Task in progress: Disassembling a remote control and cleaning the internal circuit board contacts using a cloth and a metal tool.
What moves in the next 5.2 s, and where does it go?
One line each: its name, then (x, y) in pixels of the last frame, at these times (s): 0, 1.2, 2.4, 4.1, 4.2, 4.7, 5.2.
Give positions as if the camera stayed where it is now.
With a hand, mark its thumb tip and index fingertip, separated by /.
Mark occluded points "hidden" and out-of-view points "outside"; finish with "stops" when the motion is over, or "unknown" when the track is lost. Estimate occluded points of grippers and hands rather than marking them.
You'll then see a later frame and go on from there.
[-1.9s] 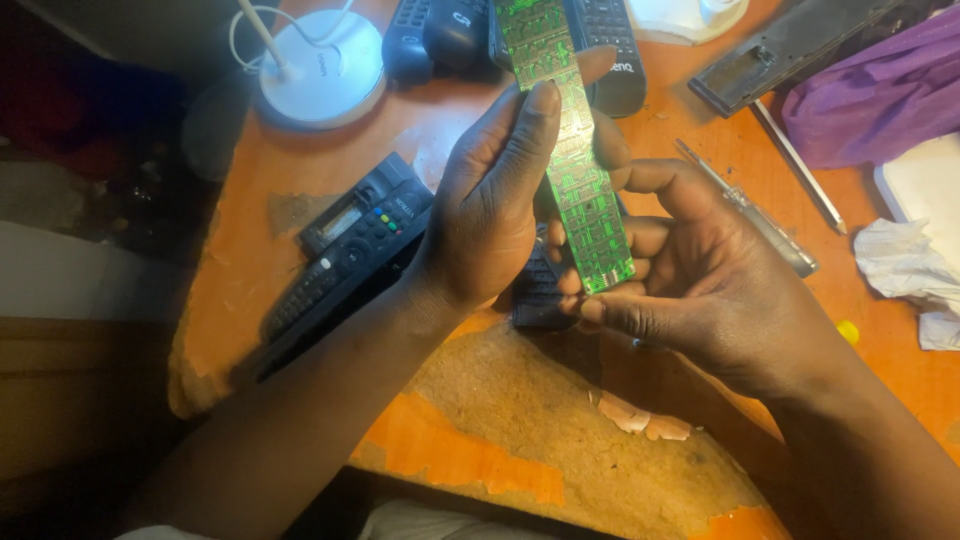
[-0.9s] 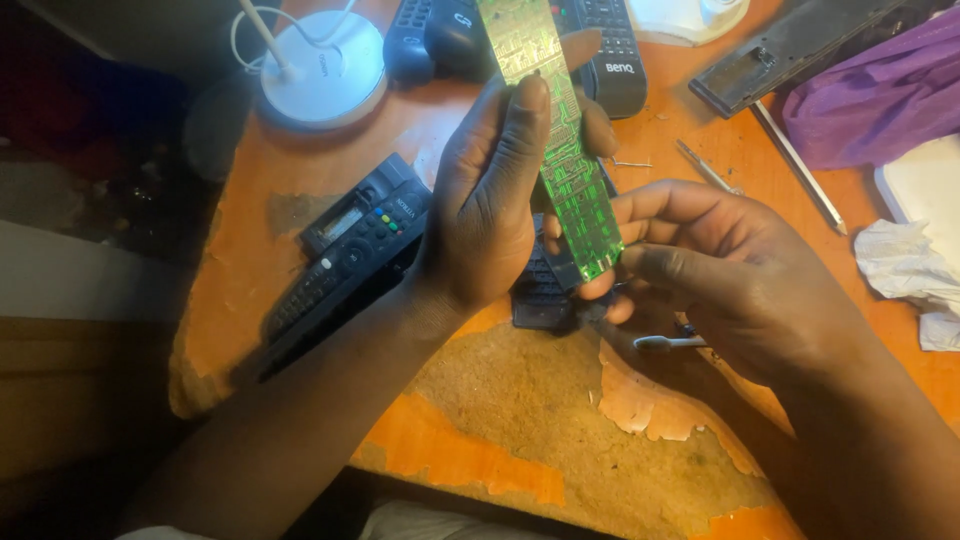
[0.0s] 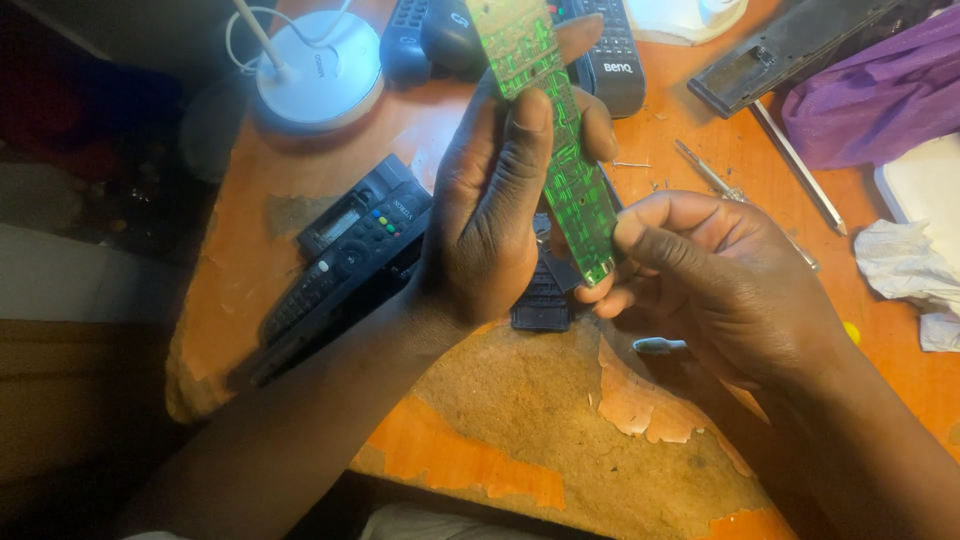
green circuit board: (549, 120) (579, 124) (529, 133) (510, 135) (490, 142) (516, 148) (452, 146)
purple cloth: (878, 93) (878, 93) (878, 93) (593, 251) (559, 276) (542, 331) (752, 197)
left hand: (535, 109)/(596, 87) (584, 159)/(633, 79) (496, 83)/(576, 40) (465, 75)/(551, 108) (442, 75)/(537, 117) (480, 99)/(569, 146) (384, 57)/(513, 115)
right hand: (624, 228)/(611, 257) (621, 248)/(630, 257) (703, 178)/(687, 196) (620, 263)/(637, 249) (550, 283)/(581, 249) (527, 308)/(528, 307) (769, 159)/(842, 136)

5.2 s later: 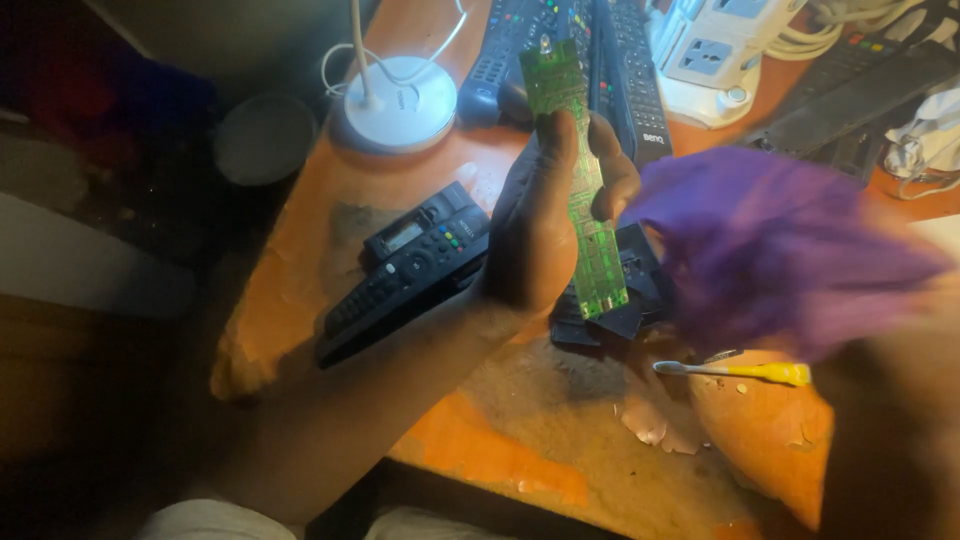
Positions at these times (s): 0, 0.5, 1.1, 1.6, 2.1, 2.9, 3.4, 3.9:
green circuit board: (581, 183) (578, 186) (606, 190) (614, 190) (618, 197) (584, 190) (589, 186) (594, 191)
purple cloth: (780, 247) (776, 242) (624, 359) (635, 361) (617, 372) (822, 262) (814, 298) (793, 287)
left hand: (558, 118)/(621, 167) (556, 117)/(618, 180) (589, 150)/(639, 192) (602, 162)/(651, 212) (602, 161)/(654, 201) (569, 138)/(619, 188) (570, 130)/(624, 177) (579, 129)/(623, 165)
right hand: (786, 223)/(839, 213) (675, 256)/(634, 189) (595, 343)/(599, 328) (595, 341)/(602, 344) (618, 326)/(626, 343) (801, 241)/(809, 251) (845, 258)/(828, 308) (802, 287)/(761, 226)

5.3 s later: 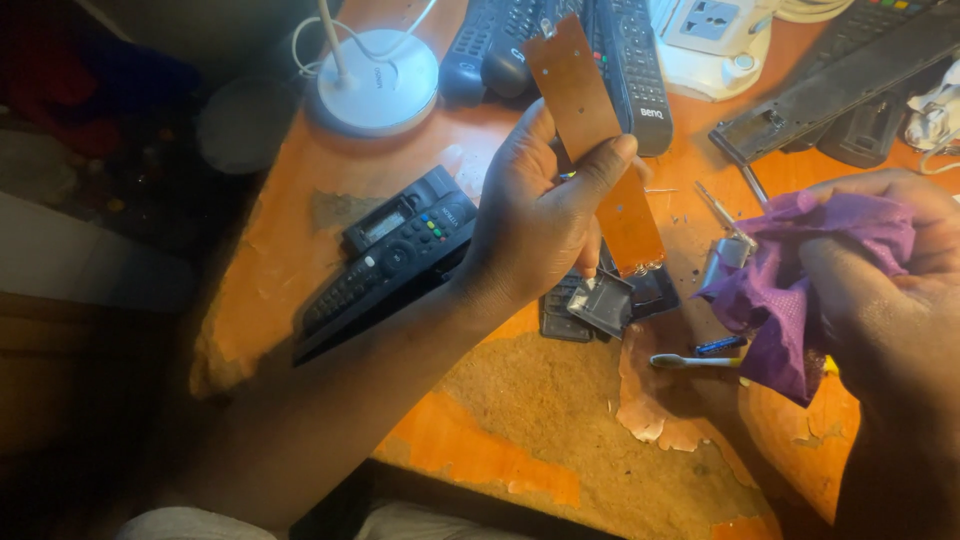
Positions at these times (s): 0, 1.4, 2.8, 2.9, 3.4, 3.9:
green circuit board: (598, 147) (609, 154) (596, 172) (596, 173) (596, 181) (565, 126)
purple cloth: (795, 278) (793, 282) (796, 288) (802, 281) (733, 240) (557, 257)
left hand: (626, 142)/(620, 132) (619, 180)/(628, 134) (578, 101)/(680, 161) (580, 100)/(679, 159) (586, 111)/(667, 166) (540, 90)/(615, 141)
right hand: (819, 261)/(792, 218) (800, 253)/(778, 220) (805, 268)/(836, 219) (854, 266)/(833, 233) (783, 248)/(761, 211) (583, 279)/(577, 253)

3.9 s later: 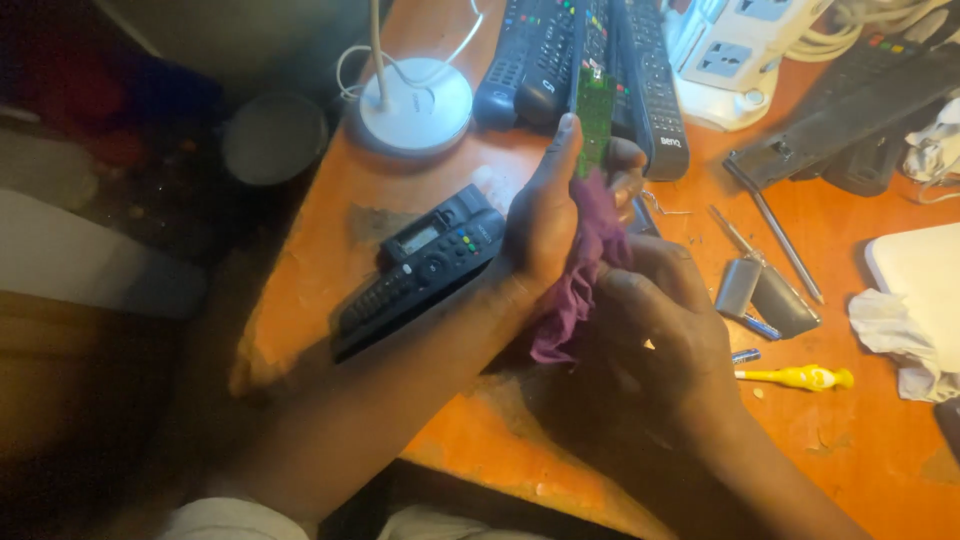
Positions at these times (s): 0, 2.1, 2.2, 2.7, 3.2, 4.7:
green circuit board: (593, 150) (617, 199) (620, 202) (610, 199) (616, 203) (605, 201)
purple cloth: (582, 267) (839, 226) (745, 245) (622, 258) (625, 262) (611, 268)
left hand: (571, 118)/(638, 165) (610, 132)/(681, 191) (614, 134)/(683, 194) (588, 136)/(667, 180) (597, 141)/(671, 187) (598, 133)/(651, 182)
right hand: (606, 287)/(600, 264) (895, 209)/(854, 264) (815, 230)/(821, 238) (607, 317)/(600, 302) (611, 308)/(615, 297) (611, 325)/(603, 302)

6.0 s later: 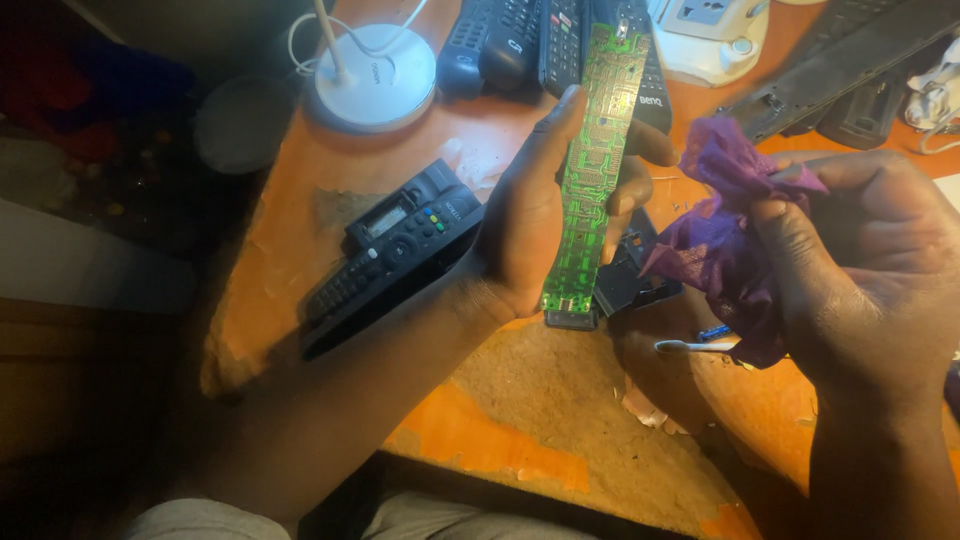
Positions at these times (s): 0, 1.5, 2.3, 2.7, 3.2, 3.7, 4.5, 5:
green circuit board: (594, 171) (625, 189) (621, 191) (620, 204) (615, 205) (606, 190) (592, 178) (583, 181)
purple cloth: (727, 237) (727, 228) outside outside stops
crumpled white tissue: (908, 303) (908, 303) (908, 303) (908, 303) (958, 265) (885, 225) (645, 257) (645, 257)
left hand: (579, 91)/(667, 166) (610, 108)/(703, 198) (610, 113)/(685, 198) (616, 118)/(692, 202) (611, 119)/(691, 206) (594, 110)/(678, 191) (560, 107)/(636, 181) (554, 104)/(625, 179)
right hand: (757, 192)/(788, 191) (733, 196)/(742, 191) outside outside outside (918, 254)/(922, 224) (576, 287)/(598, 310) (580, 283)/(589, 309)

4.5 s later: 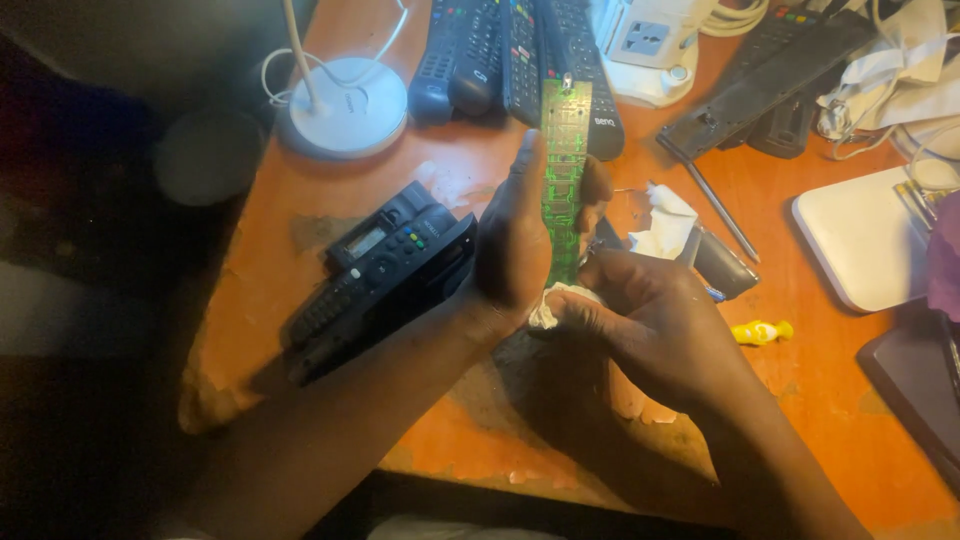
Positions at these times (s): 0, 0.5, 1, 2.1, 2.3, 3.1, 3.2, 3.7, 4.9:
green circuit board: (562, 195) (555, 198) (562, 200) (564, 215) (563, 208) (553, 211) (552, 210) (553, 197) (567, 220)
crumpled white tissue: (615, 262) (615, 262) (617, 251) (898, 187) (812, 125) (812, 125) (812, 125) hidden hidden
silver pencil: (715, 202) (715, 202) (715, 202) (715, 202) (715, 202) (778, 131) (769, 149) (715, 252) (701, 296)
left hand: (530, 133)/(602, 196) (525, 131)/(592, 195) (533, 134)/(603, 193) (542, 130)/(616, 202) (535, 127)/(614, 196) (520, 122)/(610, 196) (517, 123)/(608, 194) (525, 125)/(610, 188) (554, 146)/(632, 200)
right hand: (555, 295)/(576, 316) (558, 291)/(567, 315) (566, 280)/(589, 306) (786, 201)/(783, 199) (727, 221)/(740, 240) (783, 185)/(806, 227) (801, 189)/(808, 234) (668, 259)/(661, 260) (661, 287)/(644, 279)

